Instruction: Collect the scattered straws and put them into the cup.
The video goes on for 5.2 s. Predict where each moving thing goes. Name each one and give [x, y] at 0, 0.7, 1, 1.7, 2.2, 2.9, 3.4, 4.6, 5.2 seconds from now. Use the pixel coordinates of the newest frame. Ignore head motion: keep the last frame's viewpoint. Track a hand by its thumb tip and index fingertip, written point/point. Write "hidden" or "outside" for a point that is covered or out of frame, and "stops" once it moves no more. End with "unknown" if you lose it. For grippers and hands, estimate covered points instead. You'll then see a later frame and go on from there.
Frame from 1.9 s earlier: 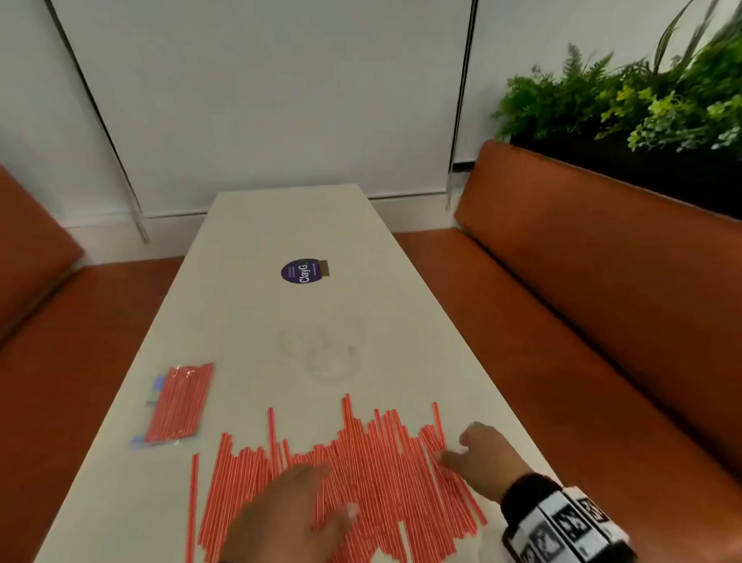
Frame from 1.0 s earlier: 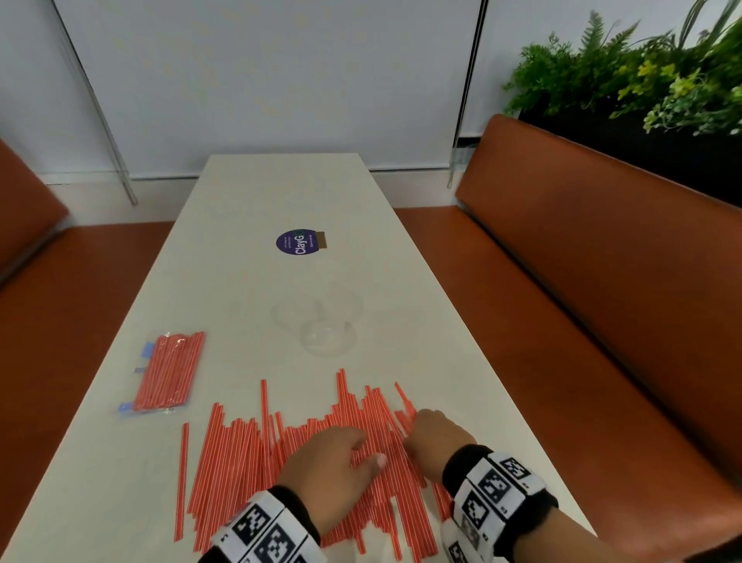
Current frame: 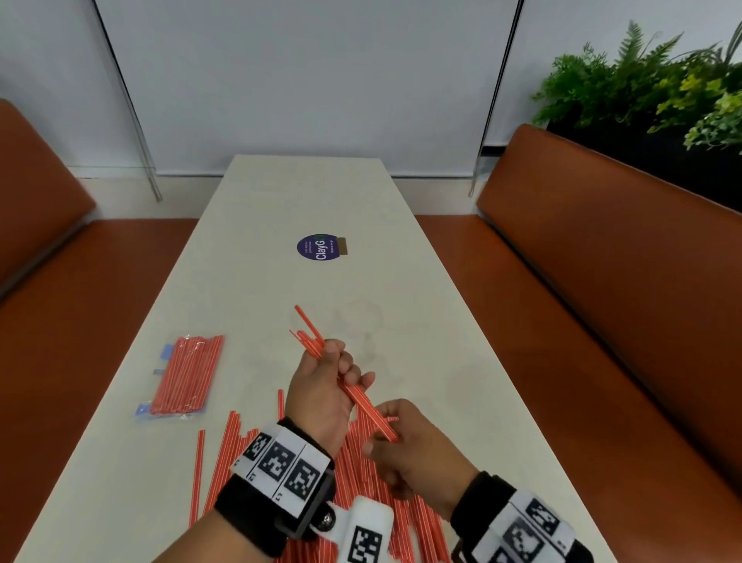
bunch of red straws: [348, 383] [353, 409] [344, 394] [347, 323] [340, 324] stops
bunch of red straws: hidden hidden hidden hidden hidden [421, 449] [444, 425] [439, 370] [344, 245]
bunch of red straws: hidden hidden hidden hidden hidden hidden hidden [324, 394] [281, 379]
left hand: [335, 341]/[348, 351] [331, 335]/[356, 340] [309, 351]/[316, 338] [331, 330]/[323, 325] [339, 368]/[323, 345] [388, 465]/[366, 451] [378, 434]/[363, 435] [335, 396]/[342, 399] [291, 374]/[297, 395]
right hand: [359, 444]/[365, 421] [341, 432]/[362, 459] [365, 400]/[361, 411] [353, 299]/[363, 294] [408, 415]/[434, 428] [413, 466]/[420, 486] [438, 425]/[429, 421] [422, 348]/[430, 380] [330, 231]/[324, 236]

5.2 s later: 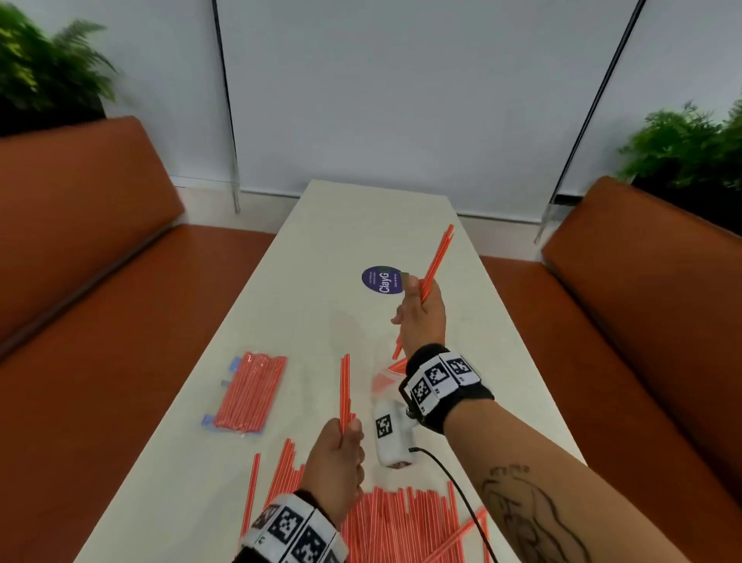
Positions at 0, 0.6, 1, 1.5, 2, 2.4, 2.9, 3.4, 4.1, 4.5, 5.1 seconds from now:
bunch of red straws: [345, 420] [363, 354] [387, 281] [386, 337] hidden hidden hidden hidden hidden hidden hidden
bunch of red straws: hidden hidden hidden hidden hidden hidden hidden hidden outside [465, 560] [490, 499]
left hand: [357, 416]/[360, 440] [369, 317]/[374, 340] [391, 270]/[400, 282] [395, 330]/[394, 333] [434, 383]/[375, 339] [430, 397]/[380, 333] [394, 366]/[382, 356] [401, 438]/[386, 447] [408, 544]/[368, 546] [393, 521]/[383, 531] [401, 439]/[406, 471]
right hand: [412, 274]/[404, 278] [462, 284]/[459, 287] [497, 351]/[492, 354] [459, 378]/[460, 376] [425, 376]/[417, 368] [420, 390]/[440, 350] [428, 360]/[430, 345] [491, 475]/[505, 492] [451, 535]/[467, 533] [462, 531]/[460, 530] [469, 449]/[468, 468]

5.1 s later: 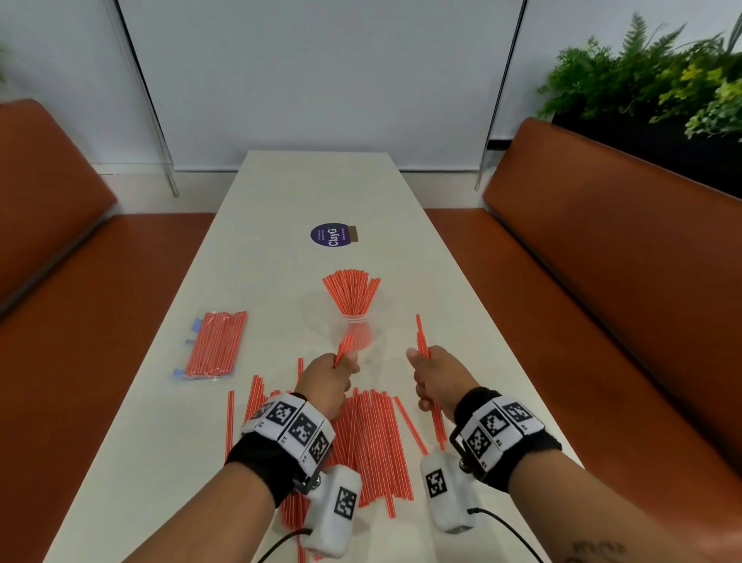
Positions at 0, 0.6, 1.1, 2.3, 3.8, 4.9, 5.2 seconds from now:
bunch of red straws: [430, 381] [350, 260] hidden hidden hidden hidden hidden
bunch of red straws: [337, 366] [301, 354] [303, 270] hidden hidden hidden hidden
bunch of red straws: hidden hidden hidden hidden [400, 414] [371, 246] hidden
bunch of red straws: hidden hidden hidden hidden [313, 419] [321, 404] [321, 401]
left hand: [352, 348]/[359, 371] [313, 337]/[315, 354] [302, 238]/[320, 252] [351, 355]/[342, 354] [316, 406]/[318, 426] [318, 374]/[328, 368] [317, 374]/[327, 366]
right hand: [410, 347]/[411, 362] [338, 242]/[330, 253] [398, 240]/[392, 230] [402, 409]/[426, 418] [393, 395]/[391, 400] [367, 224]/[358, 231] [346, 266]/[345, 261]

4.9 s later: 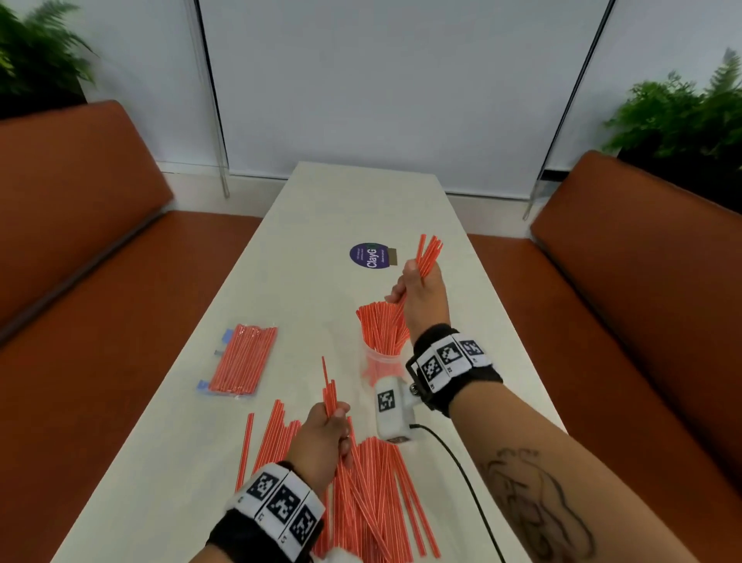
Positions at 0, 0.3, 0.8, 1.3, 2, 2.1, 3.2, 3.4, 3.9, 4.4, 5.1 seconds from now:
bunch of red straws: [341, 447] [341, 443] [351, 390] [369, 401] [367, 403] [371, 398] [361, 392] [389, 347] [390, 337] hidden hidden
left hand: [341, 413]/[353, 408] [340, 411]/[352, 405] [349, 354]/[359, 357] [364, 357]/[368, 360] [346, 338]/[371, 344] [361, 346]/[375, 347] [329, 354]/[337, 346] [354, 318]/[356, 313] [375, 337]/[366, 307] [412, 363]/[394, 295] [349, 363]/[329, 342]
right hand: [413, 258]/[403, 265] [385, 298]/[385, 293] [360, 444]/[354, 383] [369, 441]/[374, 451] [355, 414]/[376, 445] [358, 404]/[375, 438] [373, 395]/[367, 383] [416, 358]/[408, 353] [397, 346]/[396, 336] [404, 328]/[404, 296] [426, 359]/[429, 357]

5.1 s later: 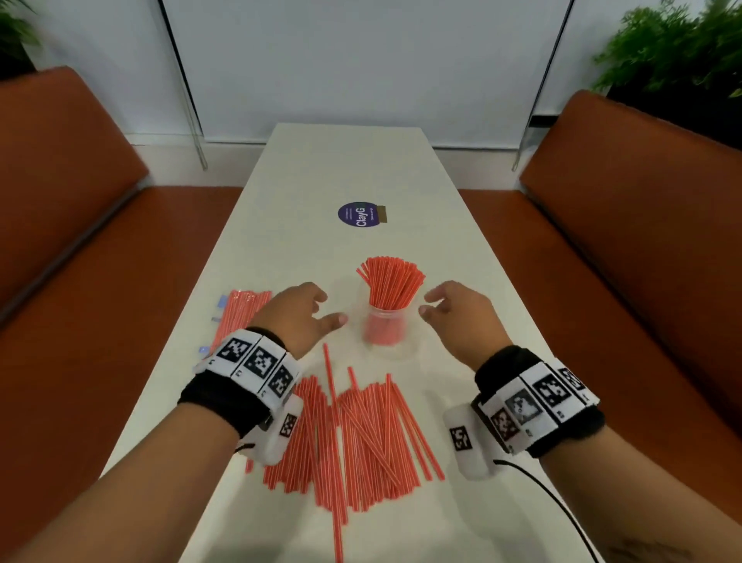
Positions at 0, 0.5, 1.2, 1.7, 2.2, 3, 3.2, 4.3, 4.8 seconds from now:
bunch of red straws: hidden hidden [416, 380] [433, 397] [427, 395] [393, 268] hidden hidden hidden
bunch of red straws: hidden hidden hidden [354, 412] [337, 404] [324, 393] [324, 386] [393, 331] [394, 329]
left hand: [346, 314]/[324, 297] [352, 458]/[323, 423] [351, 412]/[328, 414] [370, 411]/[354, 422] [343, 388]/[341, 397] [325, 349]/[334, 354] [324, 342]/[334, 348] [395, 306]/[401, 303] [378, 266]/[392, 257]
right hand: [421, 304]/[424, 302] [388, 419]/[397, 427] [404, 379]/[402, 378] [418, 378]/[419, 387] [408, 373]/[409, 386] [384, 239]/[379, 259] [384, 256]/[386, 248] [384, 367]/[395, 383] [381, 356]/[409, 379]

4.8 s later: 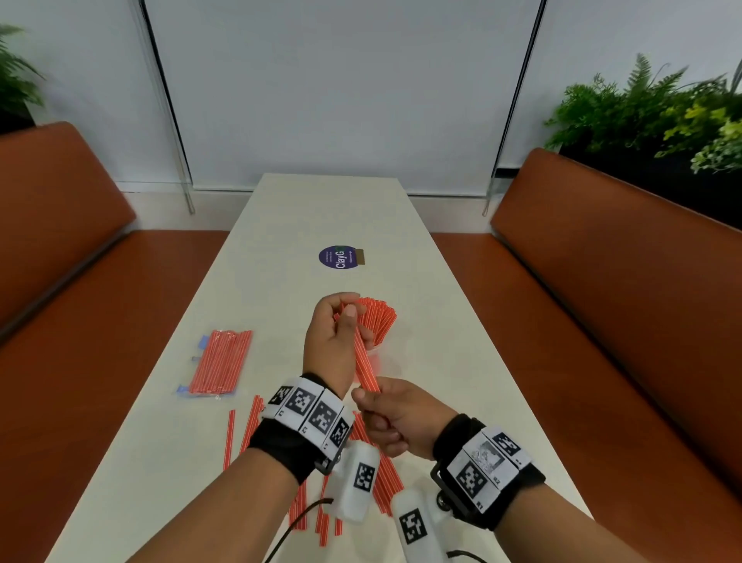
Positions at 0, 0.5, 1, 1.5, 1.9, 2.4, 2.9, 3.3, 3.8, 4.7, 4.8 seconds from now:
bunch of red straws: [363, 362] [362, 364] [375, 354] [378, 358] [386, 363] [387, 357] [373, 324] hidden hidden hidden hidden
bunch of red straws: [252, 432] [252, 432] [252, 432] [252, 432] [252, 432] [252, 432] [252, 432] [252, 432] [252, 432] [266, 467] [266, 468]
bunch of red straws: [333, 463] [333, 463] [333, 463] [333, 463] [333, 463] [333, 463] [333, 463] [333, 463] [333, 463] [328, 482] [330, 483]
left hand: [349, 305]/[360, 297] [329, 318]/[343, 319] [340, 363]/[343, 377] [359, 364]/[386, 378] [394, 376]/[394, 395] [369, 350]/[371, 369] [341, 329]/[332, 322] [347, 322]/[329, 287] [360, 324]/[352, 288] [262, 414]/[254, 405] [262, 420]/[255, 411]
right hand: [352, 389]/[377, 409] [360, 384]/[369, 389] [374, 342]/[388, 331] [363, 310]/[366, 352] [378, 318]/[378, 367] [376, 337]/[380, 358] [366, 329]/[373, 326] [379, 322]/[387, 284] [381, 322]/[381, 286] [325, 401]/[336, 408] [325, 407]/[332, 406]

